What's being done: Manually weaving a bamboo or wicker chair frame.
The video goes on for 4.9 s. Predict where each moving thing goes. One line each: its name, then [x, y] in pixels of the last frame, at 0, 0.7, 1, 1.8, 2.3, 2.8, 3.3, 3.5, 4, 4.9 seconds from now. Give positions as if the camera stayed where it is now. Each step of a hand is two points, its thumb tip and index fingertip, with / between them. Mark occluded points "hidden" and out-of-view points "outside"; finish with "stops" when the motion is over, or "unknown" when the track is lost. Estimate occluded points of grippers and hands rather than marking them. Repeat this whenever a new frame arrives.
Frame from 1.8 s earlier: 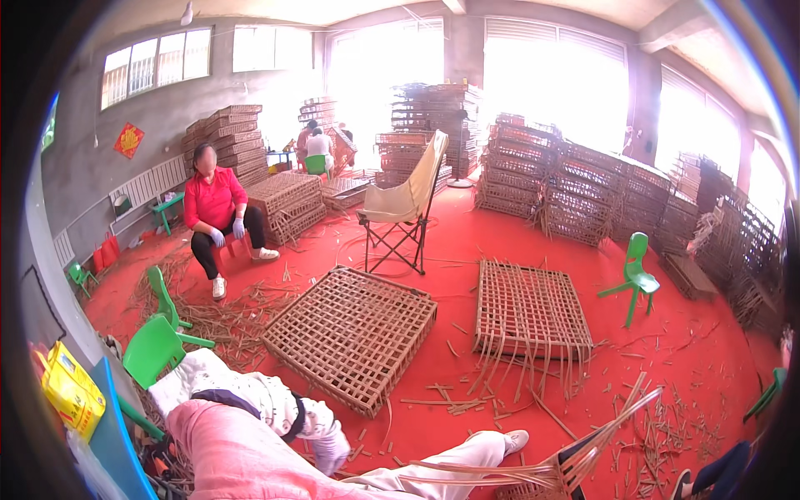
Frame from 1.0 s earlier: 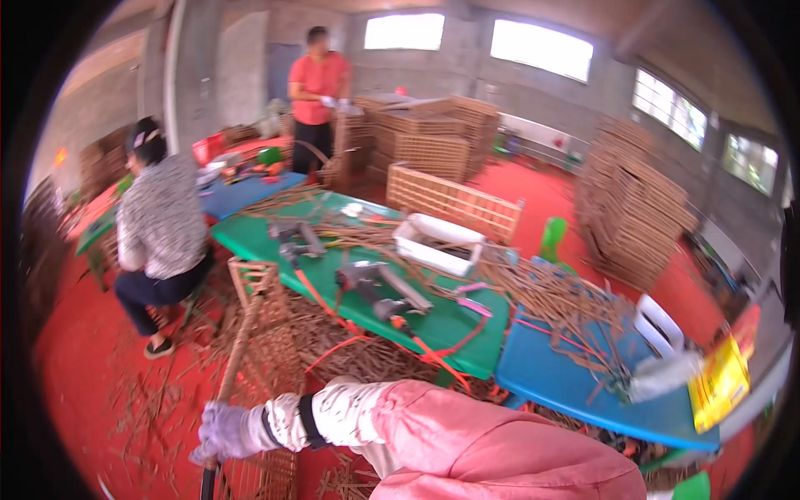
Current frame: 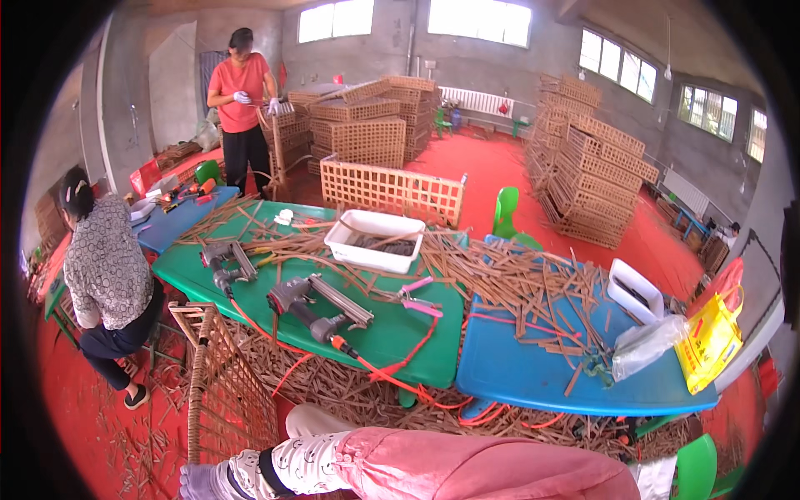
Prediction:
woven wicker frame: [229, 403] [228, 452] [228, 468] outside outside outside [240, 477] [228, 481] outside outside
pink-handled cutters: [412, 297] [412, 297] [412, 297] [412, 297] [412, 297] [412, 297] [412, 297] [412, 294] [412, 287] outside
right hand: outside outside outside [240, 482]/[231, 456] [223, 476]/[202, 452] [237, 442]/[213, 428] [331, 380]/[329, 363] [378, 329]/[373, 301] [420, 297]/[417, 286] [236, 498]/outside

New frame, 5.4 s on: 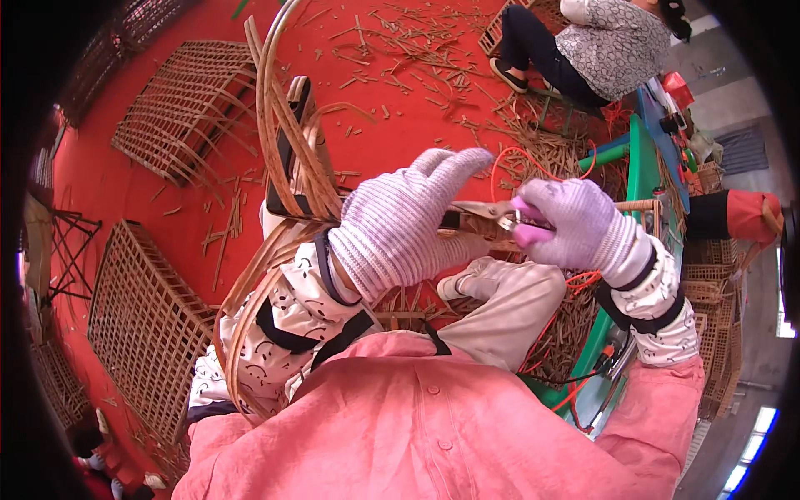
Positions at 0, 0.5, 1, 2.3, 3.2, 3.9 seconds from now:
woven wicker frame: [462, 227] [545, 230] [525, 232] [445, 187] [447, 207] [557, 237]
pink-handled cutters: [510, 217] [639, 405] hidden hidden hidden [649, 446]
left hand: [477, 250]/[482, 156] [446, 184]/[456, 168] [448, 233]/[460, 190] [343, 281]/[346, 263] [376, 327]/[380, 312] [403, 348]/[425, 325]
right hand: [524, 235]/[527, 204] [620, 399]/[625, 403] [646, 309]/[664, 299] [433, 172]/[450, 125] [438, 176]/[439, 133] [477, 258]/[493, 211]

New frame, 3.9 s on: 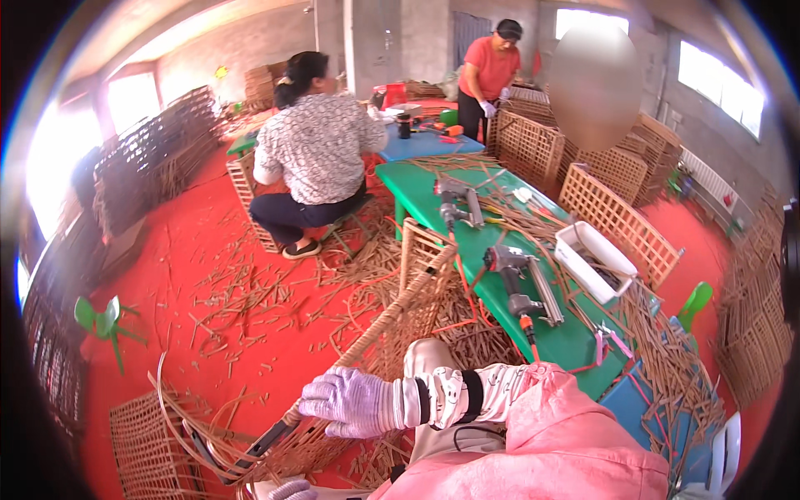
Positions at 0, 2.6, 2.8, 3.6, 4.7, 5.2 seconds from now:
woven wicker frame: [356, 369] [325, 403] [320, 399] [317, 414] hidden hidden
wicker binding strip: hidden [183, 379] [213, 339] [253, 344] hidden hidden
left hand: outside/[309, 494] [256, 430]/[252, 429] [278, 402]/[276, 402] [310, 417]/[282, 408] unknown

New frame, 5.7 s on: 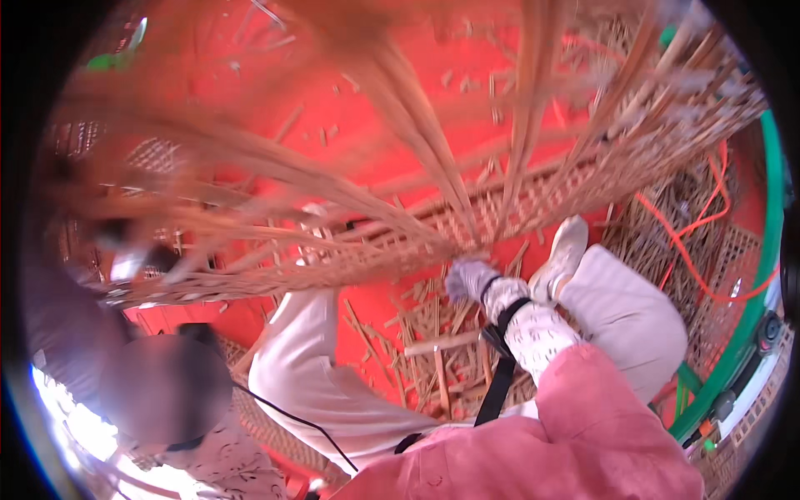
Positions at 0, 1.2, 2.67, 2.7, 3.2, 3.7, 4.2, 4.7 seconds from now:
woven wicker frame: [412, 200] outside outside outside outside outside outside outside
left hand: [78, 166]/[60, 144] outside outside outside outside outside outside outside
right hand: [452, 261]/[444, 269] outside unknown

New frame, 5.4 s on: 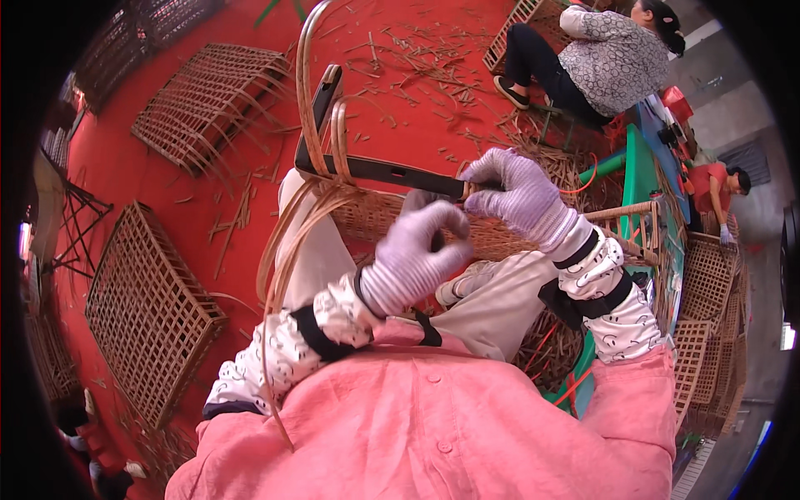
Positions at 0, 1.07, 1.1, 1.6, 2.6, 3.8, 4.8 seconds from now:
woven wicker frame: [469, 222] [454, 221] [459, 222] [464, 224] [452, 224] [450, 231] [445, 235]
wicker binding strip: [281, 281] [457, 151] [274, 188] [306, 338] [447, 180] [299, 357] [419, 247]
left hand: [465, 247]/[457, 233] [480, 139]/[469, 113] [484, 135]/[474, 104] [467, 217]/[467, 205] [460, 158]/[424, 143] [437, 252]/[423, 201] [425, 271]/[410, 269]
right hand: [466, 202]/[468, 181] [458, 213]/[462, 189] [458, 213]/[462, 190] [456, 213]/[458, 193] [450, 229]/[460, 193] [446, 223]/[446, 195] [429, 230]/[445, 206]

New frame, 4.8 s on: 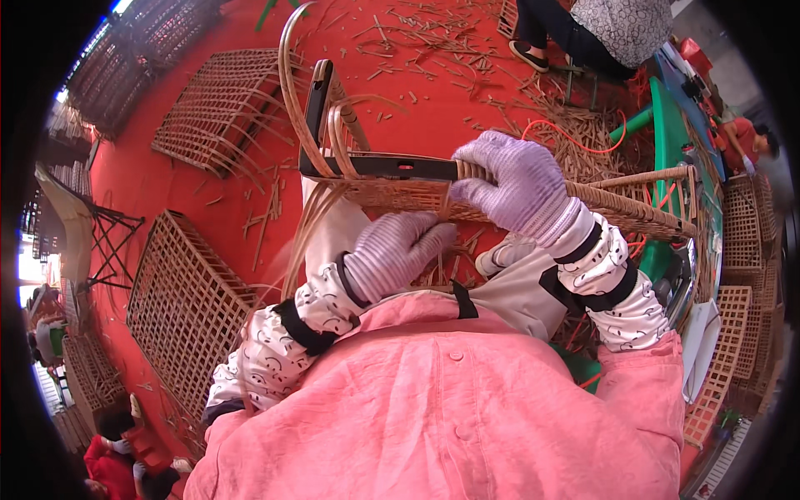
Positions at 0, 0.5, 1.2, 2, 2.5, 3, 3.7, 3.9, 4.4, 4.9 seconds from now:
woven wicker frame: [469, 197] [477, 196] [546, 193] [510, 148] [495, 160] [501, 169] [501, 156] [504, 155] [497, 158] [555, 166]
grey pneumatic staple gun: hidden hidden [685, 288] [680, 276] [703, 279] [671, 217] [644, 212] [633, 199] [691, 256] [669, 292]
wicker binding strip: [444, 212] [451, 194] [447, 130] [465, 121] [468, 128] hidden hidden hidden [470, 122] [439, 120]
left hand: [453, 237]/[438, 237] [431, 168]/[437, 134] [449, 161]/[444, 158] [468, 148]/[467, 145] [476, 158]/[461, 161] [484, 162]/[467, 166] [493, 159]/[481, 169] [490, 165]/[474, 170] [476, 141]/[464, 149] [435, 152]/[432, 157]
right hand: [451, 193]/[465, 168] [449, 195]/[469, 177] [435, 190]/[464, 172] [676, 272]/[691, 274] [701, 279]/[702, 276] [653, 293]/[650, 223] [627, 285]/[625, 253] [621, 276]/[621, 253] [700, 261]/[692, 263] [655, 292]/[677, 292]

